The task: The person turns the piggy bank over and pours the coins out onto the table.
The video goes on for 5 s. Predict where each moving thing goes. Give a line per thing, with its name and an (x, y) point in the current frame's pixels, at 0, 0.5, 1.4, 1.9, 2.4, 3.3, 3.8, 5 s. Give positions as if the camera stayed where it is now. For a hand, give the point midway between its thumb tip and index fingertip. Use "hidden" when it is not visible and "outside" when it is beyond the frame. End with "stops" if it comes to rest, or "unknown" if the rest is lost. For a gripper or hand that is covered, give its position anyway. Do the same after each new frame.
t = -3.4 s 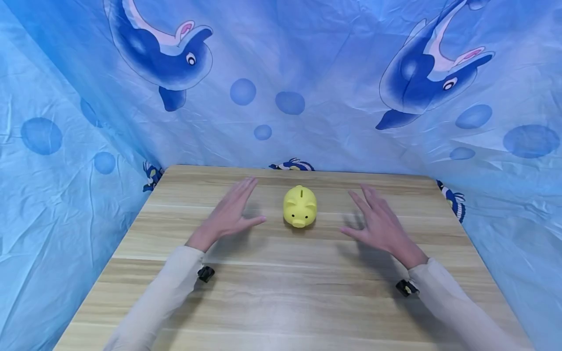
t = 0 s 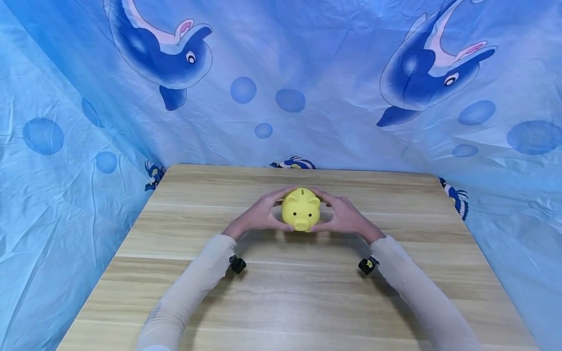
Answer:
right hand: (305, 209) (306, 208) (310, 207) (309, 213) (306, 215) (310, 213) (311, 214) (311, 219)

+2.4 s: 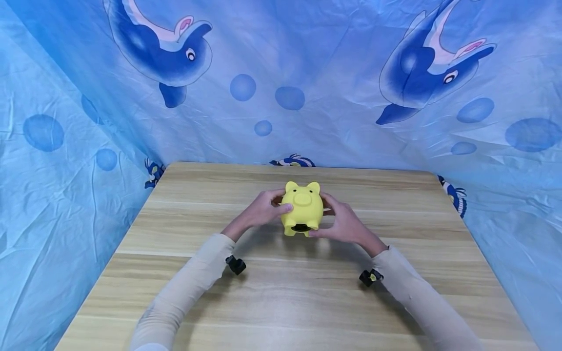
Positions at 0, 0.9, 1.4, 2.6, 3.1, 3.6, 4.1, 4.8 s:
left hand: (289, 200) (289, 199) (290, 206) (294, 211) (291, 206) (289, 201) stops
right hand: (306, 212) (310, 211) (311, 211) (310, 216) (318, 205) (313, 215) (303, 223) (301, 220)

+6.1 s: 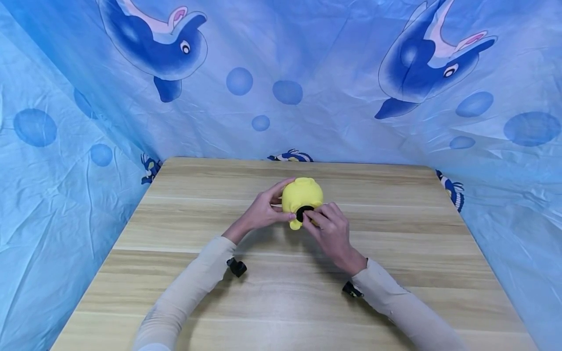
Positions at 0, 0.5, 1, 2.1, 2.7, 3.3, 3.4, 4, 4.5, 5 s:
black round stopper: (305, 214) (304, 214) (305, 213) (331, 199) (371, 189) (388, 192) (390, 193) (391, 203) stops
right hand: (301, 215) (301, 215) (302, 214) (331, 200) (371, 189) (391, 191) (392, 193) (393, 205) (393, 205) (393, 197)

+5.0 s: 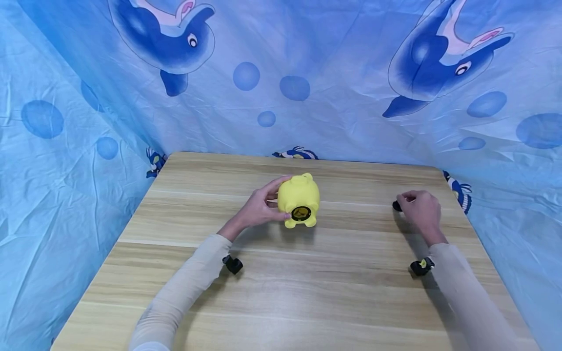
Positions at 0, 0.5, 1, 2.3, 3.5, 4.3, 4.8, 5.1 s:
yellow piggy bank: (299, 200) (301, 198) (308, 200) (310, 203) (312, 202) (308, 204) stops
left hand: (287, 197) (290, 202) (294, 210) (298, 214) (297, 198) (298, 205) stops
right hand: (399, 197) (388, 186) (363, 181) (310, 202) (310, 201) (307, 205) stops

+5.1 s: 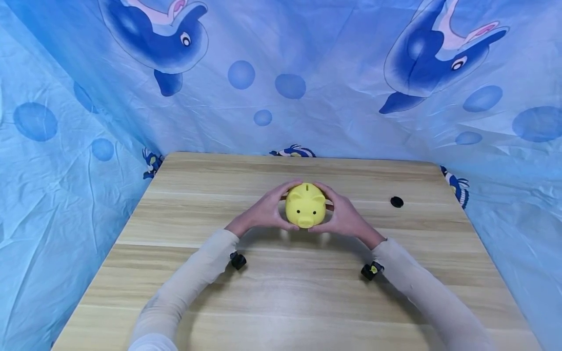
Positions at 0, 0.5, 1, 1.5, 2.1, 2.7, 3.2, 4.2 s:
yellow piggy bank: (306, 206) (306, 203) (308, 191) stops
left hand: (296, 205) (297, 202) (298, 194) (297, 193) (299, 198) (298, 197) (299, 188) (302, 192)
right hand: (306, 205) (307, 203) (309, 194) (310, 193) (316, 198) (309, 198) (312, 191) (313, 194)

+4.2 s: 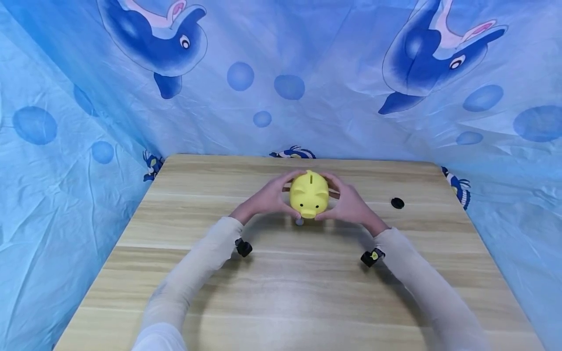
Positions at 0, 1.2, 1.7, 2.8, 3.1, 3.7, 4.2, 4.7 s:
yellow piggy bank: (309, 194) (308, 191) (308, 189) (310, 185) (309, 182) (310, 186) (309, 192) (309, 182)

